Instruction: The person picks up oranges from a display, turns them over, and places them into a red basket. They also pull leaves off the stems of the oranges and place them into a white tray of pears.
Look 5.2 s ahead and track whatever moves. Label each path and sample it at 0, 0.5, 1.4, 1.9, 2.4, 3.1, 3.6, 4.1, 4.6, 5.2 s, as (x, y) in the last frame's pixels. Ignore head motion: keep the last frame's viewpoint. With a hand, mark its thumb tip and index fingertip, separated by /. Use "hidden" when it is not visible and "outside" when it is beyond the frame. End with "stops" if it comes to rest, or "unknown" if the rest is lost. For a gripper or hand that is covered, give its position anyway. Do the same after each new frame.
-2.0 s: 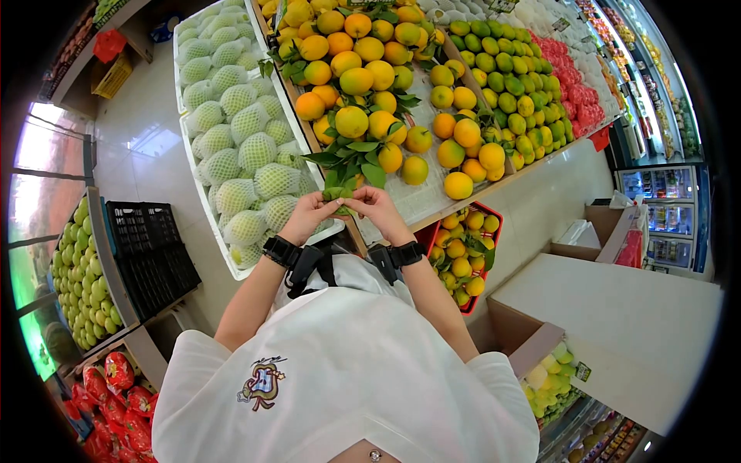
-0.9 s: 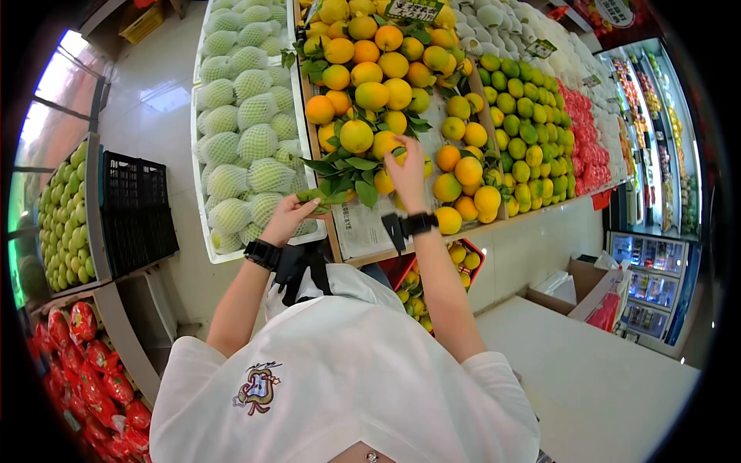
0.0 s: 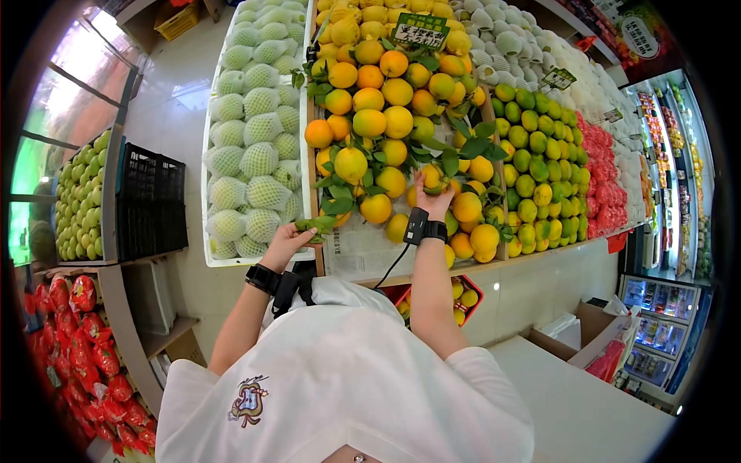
bunch of green leaves: (315, 226) (317, 226) (329, 230) (288, 233) (331, 228) (318, 229) (301, 233) (322, 235) (316, 235) (303, 241)
leafy greenish orange: (433, 178) (462, 146) stops
yellow orange: (351, 163) (351, 163) (351, 163) (344, 162) (427, 230) (420, 236) stops
large leafy orange: (375, 207) (375, 207) (375, 207) (375, 207) (375, 207) (375, 207) (376, 210) (457, 238) stops
long narrow leaf: hidden hidden hidden hidden hidden hidden hidden (370, 221) (370, 221) (373, 205)
left hand: (313, 230)/(317, 231) (318, 232)/(320, 232) (332, 234)/(337, 234) (291, 234)/(297, 233) (334, 232)/(338, 231) (321, 233)/(326, 231) (304, 235)/(310, 234) (325, 236)/(329, 235) (317, 236)/(322, 236) (307, 243)/(312, 242)
right hand: (450, 180)/(437, 170) (443, 185)/(433, 182) (581, 135)/(563, 112) (338, 176)/(347, 150) (446, 228)/(423, 222) (383, 210)/(390, 202) (365, 223)/(384, 193) (461, 237)/(473, 237) (456, 242)/(478, 252) (366, 217)/(382, 215)

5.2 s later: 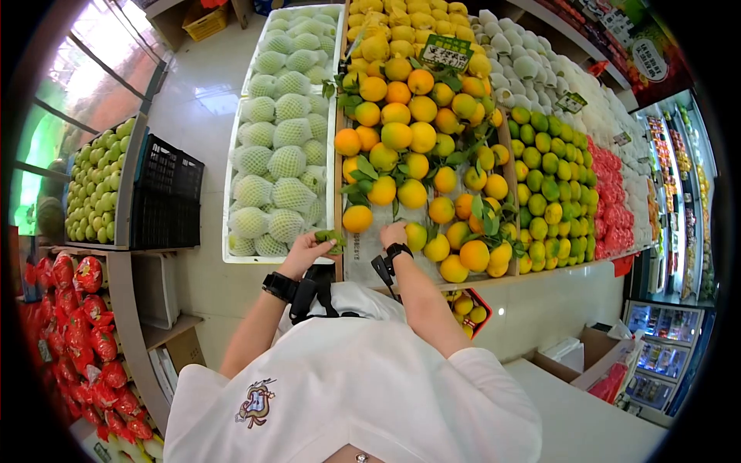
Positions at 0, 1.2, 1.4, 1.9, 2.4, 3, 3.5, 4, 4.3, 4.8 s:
bunch of green leaves: (330, 240) (343, 236) (341, 237) (316, 236) (307, 246) (346, 243) (334, 245) (325, 251) (316, 252) (308, 236)
small orange: (357, 219) (357, 219) (357, 219) (353, 218) (361, 234) (448, 234) (442, 222) stops
long narrow leaf: (395, 214) (331, 217) (322, 214) (300, 217) (292, 229) (340, 225) (326, 226) (319, 230) (310, 229) (300, 214)
left hand: (334, 241)/(338, 241) (349, 241)/(355, 240) (347, 241)/(353, 239) (322, 240)/(327, 241) (313, 251)/(316, 251) (350, 248)/(353, 249) (340, 251)/(344, 250) (332, 255)/(335, 257) (322, 257)/(325, 259) (313, 242)/(316, 243)
right hand: (386, 226)/(401, 226) (360, 244)/(360, 238) (357, 247)/(355, 245) (355, 223)/(358, 200) (357, 248)/(360, 224) (436, 239)/(459, 226) (434, 226)/(452, 213) (388, 240)/(395, 239) (391, 237)/(395, 236) (364, 215)/(370, 215)

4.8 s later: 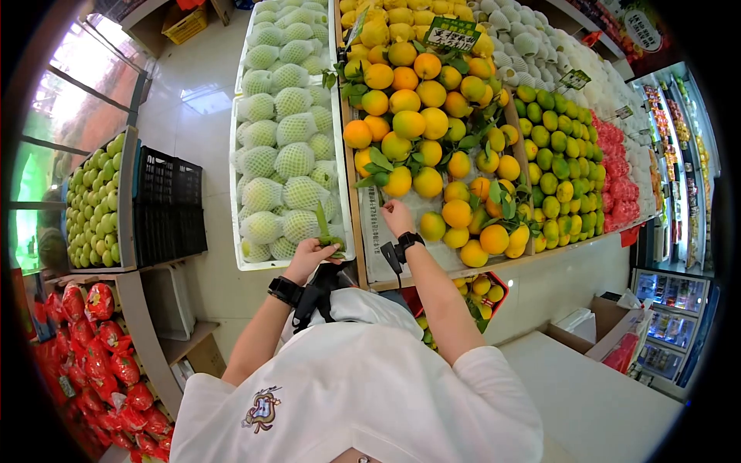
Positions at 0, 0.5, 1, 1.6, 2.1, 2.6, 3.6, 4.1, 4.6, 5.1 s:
bunch of green leaves: (330, 240) (328, 228) (346, 222) (367, 232) (362, 233) (328, 244) (350, 234) (354, 240) (354, 245) (364, 228)
long narrow leaf: (322, 219) (321, 206) (340, 203) (361, 212) (358, 215) (318, 227) (350, 211) (355, 210) (357, 218) (361, 204)
small dark leaf: (381, 197) (380, 197) (387, 207) (379, 240) hidden hidden hidden hidden hidden hidden
small leaf scrap: hidden hidden hidden (383, 212) (383, 212) (380, 206) (358, 237) (364, 244) (364, 249) hidden
left hand: (337, 246)/(339, 245) (334, 231)/(336, 235) (352, 227)/(353, 230) (372, 235)/(377, 236) (367, 237)/(370, 236) (335, 249)/(338, 247) (350, 241)/(357, 240) (354, 246)/(357, 251) (355, 255)/(355, 254) (366, 234)/(369, 233)
right hand: (382, 208)/(387, 207) (375, 206)/(385, 204) (385, 216)/(386, 221) (381, 236)/(382, 236) (377, 245)/(370, 245) (376, 212)/(385, 213) (358, 247)/(360, 247) (361, 253)/(366, 252) (364, 255)/(366, 258) (371, 245)/(367, 240)

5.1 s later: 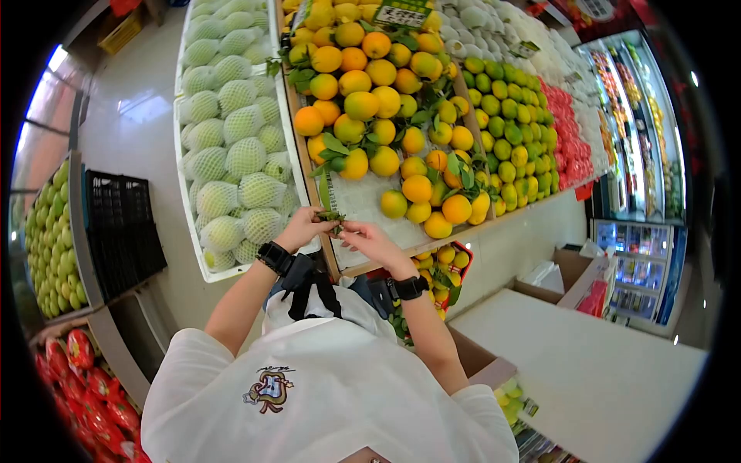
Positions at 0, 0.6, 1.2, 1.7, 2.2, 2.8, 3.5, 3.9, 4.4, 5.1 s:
bunch of green leaves: (331, 218) (287, 246) (350, 222) (343, 227) (340, 221) (329, 218) (330, 221) (332, 222) (345, 230) (350, 227)
green-tinged orange: (360, 105) (361, 100) (428, 154) (432, 139) stops
large yellow-green orange: (386, 102) (386, 102) (386, 102) (386, 102) (390, 101) (390, 107) (393, 115) (406, 143) (483, 181) (480, 175)
long narrow leaf: (324, 193) (268, 232) (339, 197) (330, 206) (327, 201) (316, 198) (317, 201) (319, 202) (333, 207) (341, 206)
left hand: (334, 223)/(336, 222) (297, 249)/(298, 246) (357, 227)/(356, 225) (353, 235)/(352, 230) (350, 227)/(349, 224) (341, 224)/(339, 223) (342, 227)/(341, 224) (344, 230)/(344, 226) (355, 236)/(353, 233) (363, 232)/(360, 230)
right hand: (342, 235)/(336, 230) (347, 114)/(358, 91) (444, 147)/(429, 145) (446, 138)/(434, 133) (368, 118)/(379, 100) (392, 101)/(405, 99) (393, 110)/(408, 105) (422, 135)/(421, 135) (500, 189)/(486, 177) (500, 177)/(484, 171)

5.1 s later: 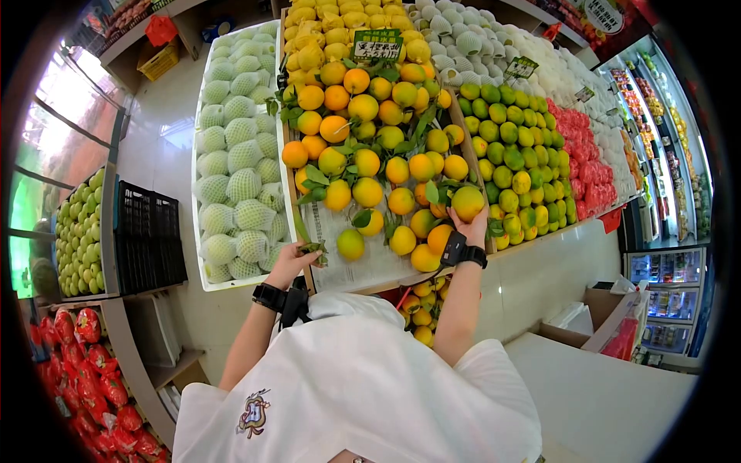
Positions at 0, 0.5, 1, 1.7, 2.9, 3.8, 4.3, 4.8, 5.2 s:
bunch of green leaves: (309, 248) (305, 247) (310, 248) (271, 266) (298, 244) (286, 237) (259, 242) (292, 239) (293, 240)
bright orange: (333, 128) (333, 128) (333, 128) (328, 128) (455, 176) hidden hidden hidden hidden
small deep-orange orange: (313, 147) (313, 147) (313, 147) (313, 147) (313, 147) (309, 147) (315, 145) (446, 136) hidden
long narrow leaf: (301, 228) (294, 228) (300, 229) (257, 254) (291, 224) (276, 222) (243, 229) (282, 222) (285, 222)
left hand: (319, 253)/(320, 252) (314, 253)/(316, 250) (317, 254)/(319, 251) (280, 270)/(282, 264) (306, 252)/(308, 251) (294, 241)/(297, 240) (267, 246)/(269, 243) (300, 246)/(302, 244) (301, 247)/(304, 243)
right hand: (487, 203)/(472, 199) (484, 199)/(492, 201) (460, 189)/(484, 182) (324, 143)/(329, 115) (443, 182)/(465, 166) (302, 161)/(298, 139) (300, 167)/(292, 146) (434, 139)/(454, 127) (434, 144)/(445, 135)

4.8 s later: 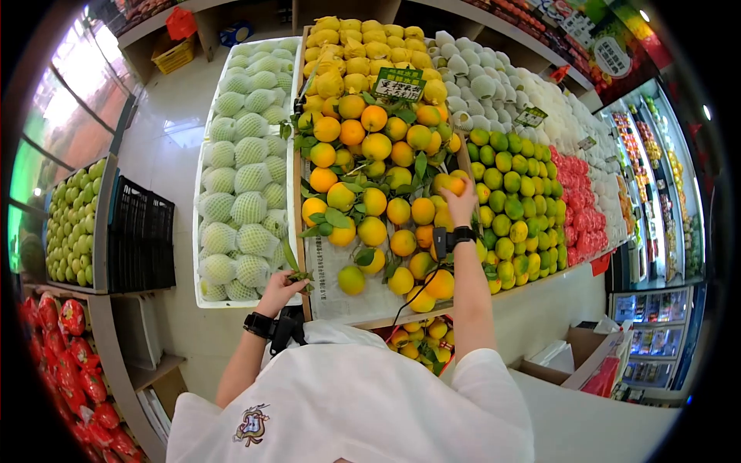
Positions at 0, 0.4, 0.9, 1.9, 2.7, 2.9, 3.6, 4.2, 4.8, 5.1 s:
yellow-green orange: (340, 196) (340, 196) (340, 196) (341, 184) (360, 222) (366, 228) (473, 222) stops
broad green leaf: hidden hidden hidden hidden (328, 267) (328, 267) (328, 267) (321, 270) (311, 265) (303, 269)
right hand: (444, 189)/(464, 178) (442, 191)/(453, 182) (431, 182)/(434, 169) (333, 195)/(349, 170) (382, 209)/(356, 211) (389, 214)/(366, 215) (474, 214)/(481, 221) (332, 269)/(327, 260) (322, 272)/(319, 271) (318, 279)/(312, 279)

